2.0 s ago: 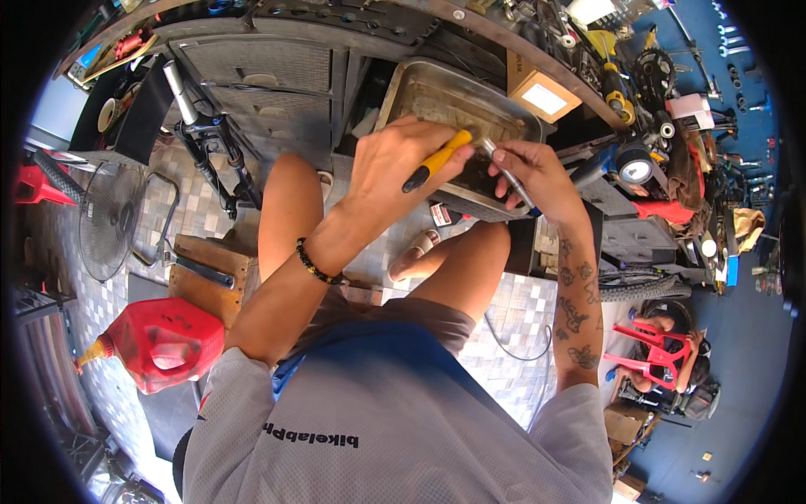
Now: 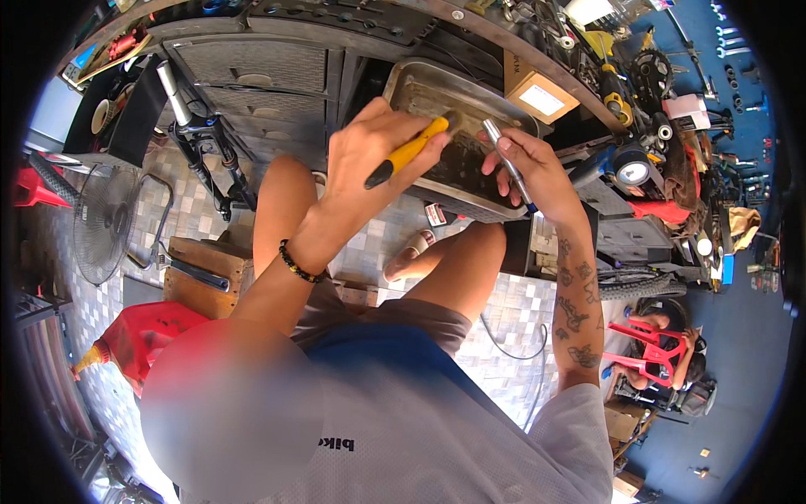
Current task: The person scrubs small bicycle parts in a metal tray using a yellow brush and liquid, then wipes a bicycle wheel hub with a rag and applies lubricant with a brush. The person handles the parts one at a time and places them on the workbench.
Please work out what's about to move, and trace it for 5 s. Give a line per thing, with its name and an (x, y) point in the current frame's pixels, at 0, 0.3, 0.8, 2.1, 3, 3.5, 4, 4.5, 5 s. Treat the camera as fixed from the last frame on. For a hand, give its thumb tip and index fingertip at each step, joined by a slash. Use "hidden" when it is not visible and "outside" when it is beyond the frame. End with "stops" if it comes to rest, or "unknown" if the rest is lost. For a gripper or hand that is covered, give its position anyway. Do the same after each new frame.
yellow brush with black handle tip: (414, 149) (415, 145) (424, 153) (404, 145) (435, 112) (435, 111) (436, 175) (431, 177) (405, 159)
silver axle with blue end: (510, 166) (509, 161) (508, 160) (501, 131) (483, 116) (491, 126) (519, 102) (516, 105) (484, 111)
left hand: (451, 146)/(445, 126) (451, 133)/(444, 114) (453, 141)/(449, 121) (447, 128)/(433, 114) (476, 101)/(464, 90) (478, 93)/(468, 82) (470, 158)/(467, 140) (462, 170)/(455, 146) (435, 149)/(435, 138)
right hand: (496, 139)/(479, 141) (496, 127)/(480, 133) (499, 128)/(481, 127) (512, 103)/(487, 94) (510, 93)/(492, 78) (518, 94)/(502, 75) (547, 86)/(516, 67) (546, 81)/(515, 64) (504, 75)/(473, 79)

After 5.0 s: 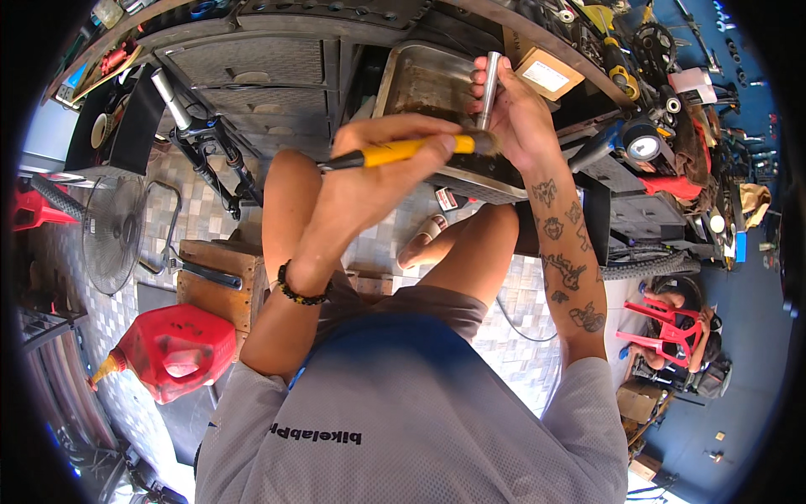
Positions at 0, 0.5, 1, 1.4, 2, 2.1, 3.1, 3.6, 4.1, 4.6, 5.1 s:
yellow brush with black handle tip: (409, 150) (419, 152) (399, 140) (430, 156) (434, 156) (417, 151) (420, 158) (429, 158) (409, 150) (421, 156) (390, 160)
silver axle with blue end: (487, 96) (488, 90) (498, 103) (494, 96) (491, 93) (491, 93) (488, 94) (487, 91) (482, 91) (483, 87) (504, 103)
left hand: (439, 138)/(439, 127) (444, 139)/(445, 124) (425, 130)/(422, 114) (449, 147)/(449, 134) (458, 151)/(460, 132) (446, 141)/(442, 124) (432, 150)/(435, 135) (443, 149)/(448, 134) (432, 141)/(438, 125) (438, 148)/(440, 133) (411, 148)/(411, 133)
right hand: (505, 58)/(473, 64) (506, 49)/(473, 53) (506, 50)/(483, 55) (509, 43)/(474, 43) (502, 46)/(472, 40) (507, 45)/(472, 36) (509, 49)/(483, 47) (506, 40)/(468, 32) (504, 47)/(473, 43) (505, 44)/(469, 41) (495, 95)/(512, 63)

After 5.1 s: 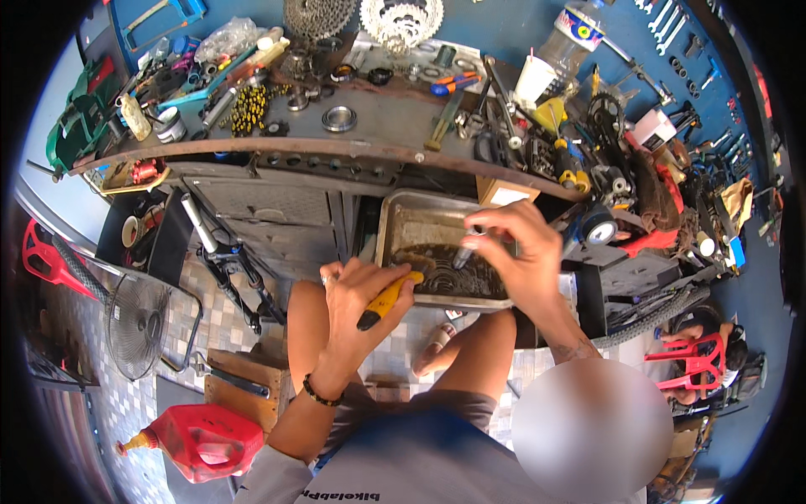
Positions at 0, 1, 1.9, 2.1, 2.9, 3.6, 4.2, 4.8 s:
yellow brush with black handle tip: (392, 296) (396, 293) (421, 292) (402, 296) (403, 285) (406, 284) (401, 283) (395, 275)
silver axle with blue end: (467, 248) (464, 81) hidden hidden hidden hidden hidden hidden
plain silver metal tube: (219, 106) (219, 106) (221, 59) (380, 211) (451, 230) (448, 229) (450, 228) (454, 232)
left hand: (407, 285)/(405, 273) (412, 287)/(411, 271) (428, 285)/(419, 274) (414, 291)/(411, 279) (420, 273)/(418, 268) (416, 267)/(415, 257) (420, 270)/(418, 261) (410, 266)/(403, 258)
right hand: (460, 241)/(468, 215) (456, 72)/(463, 73) (221, 58)/(223, 50) (381, 213)/(375, 196) (452, 225)/(444, 222) (444, 226)/(438, 212) (441, 228)/(442, 216) (454, 222)/(447, 208)

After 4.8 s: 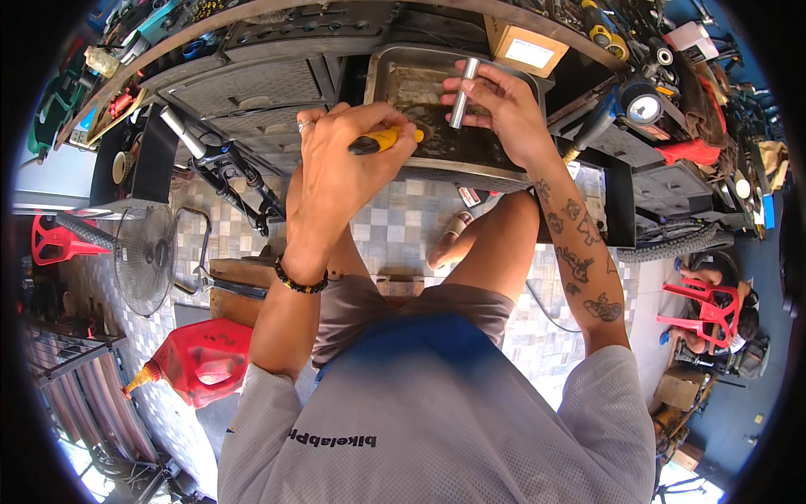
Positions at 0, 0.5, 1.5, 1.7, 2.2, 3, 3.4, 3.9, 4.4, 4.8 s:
left hand: (407, 126)/(397, 118) (426, 120)/(418, 110) (425, 128)/(415, 115) (419, 128)/(409, 114) (436, 131)/(430, 119) (426, 130)/(420, 116) (422, 134)/(416, 118) (411, 129)/(400, 114) (405, 117)/(396, 106) (424, 136)/(420, 126)
right hand: (462, 81)/(454, 68) (466, 75)/(453, 59) (456, 84)/(446, 69) (459, 84)/(448, 77) (450, 87)/(438, 74) (449, 92)/(441, 80) (454, 89)/(443, 77) (459, 86)/(450, 72) (457, 84)/(446, 69) (464, 87)/(443, 72)

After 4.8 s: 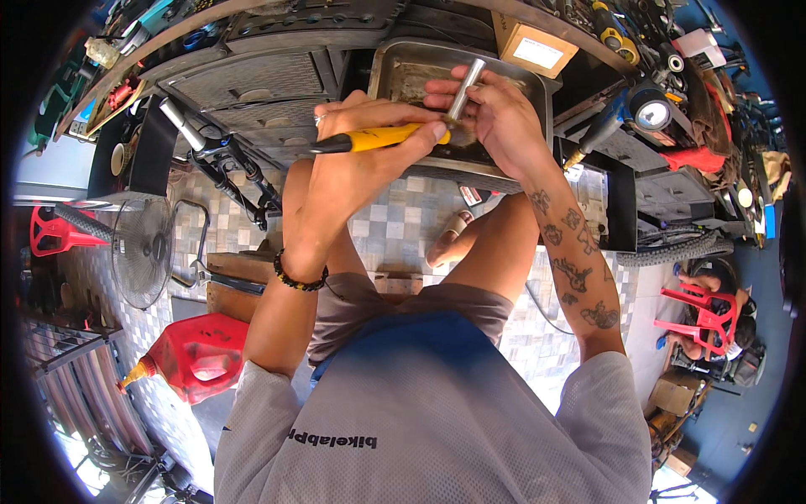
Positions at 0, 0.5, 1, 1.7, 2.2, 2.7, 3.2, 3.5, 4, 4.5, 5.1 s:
yellow brush with black handle tip: (390, 137) (385, 138) (389, 146) (356, 154) (401, 112) (388, 133) stops
plain silver metal tube: (465, 92) (469, 91) (473, 108) outside hidden hidden hidden hidden hidden hidden hidden
small wooden stool: (398, 283) (398, 283) (398, 283) (398, 283) (398, 283) (398, 283) (398, 283) (398, 283) (398, 283) (398, 283) (417, 309)
left hand: (428, 133)/(424, 123) (411, 125)/(403, 111) (418, 150)/(397, 120) (363, 165)/(352, 151) (359, 122)/(347, 108) (237, 115)/(235, 98) (304, 379)/(303, 368) outside/(414, 503) outside outside outside
right hand: (470, 85)/(449, 69) (474, 87)/(457, 74) (471, 108)/(471, 92) outside outside (695, 103)/(699, 97) (642, 94)/(636, 79) (647, 241)/(630, 215) (640, 296)/(634, 273) (581, 276)/(581, 256) (391, 353)/(389, 333)

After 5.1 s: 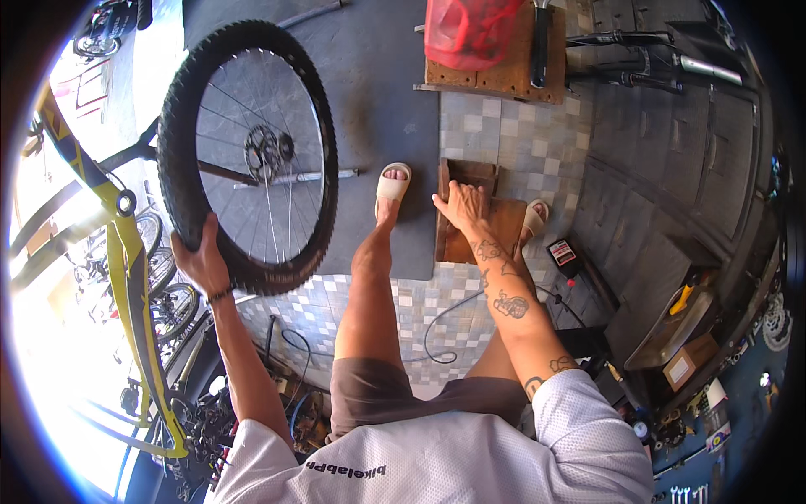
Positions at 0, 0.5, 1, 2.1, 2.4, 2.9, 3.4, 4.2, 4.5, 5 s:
bicycle wheel with knobby tire: (256, 155) (298, 255) (310, 287) (313, 251) (315, 249) (296, 215) (299, 163) (300, 190) (292, 166) (318, 68)
red plastic jug with spout: (472, 30) (472, 30) (488, 9) (583, 145) (591, 138) stops
large adjustable wrench: (540, 44) (540, 44) (540, 44) (540, 44) (540, 44) (565, 48) hidden hidden hidden hidden
small wooden stool: (476, 217) (464, 233) (481, 208) stops
left hand: (210, 215)/(187, 221) (269, 340)/(243, 335) (307, 355)/(283, 354) (245, 323)/(215, 313) (247, 333)/(218, 323) (340, 191)/(311, 172) (443, 117)/(410, 84) (225, 243)/(181, 228) (228, 227)/(191, 216) (250, 115)/(213, 114)
right hand: (433, 197)/(453, 192) (421, 240)/(440, 232) outside (605, 172)/(604, 172) (557, 118)/(573, 116) (575, 70)/(594, 63) unknown

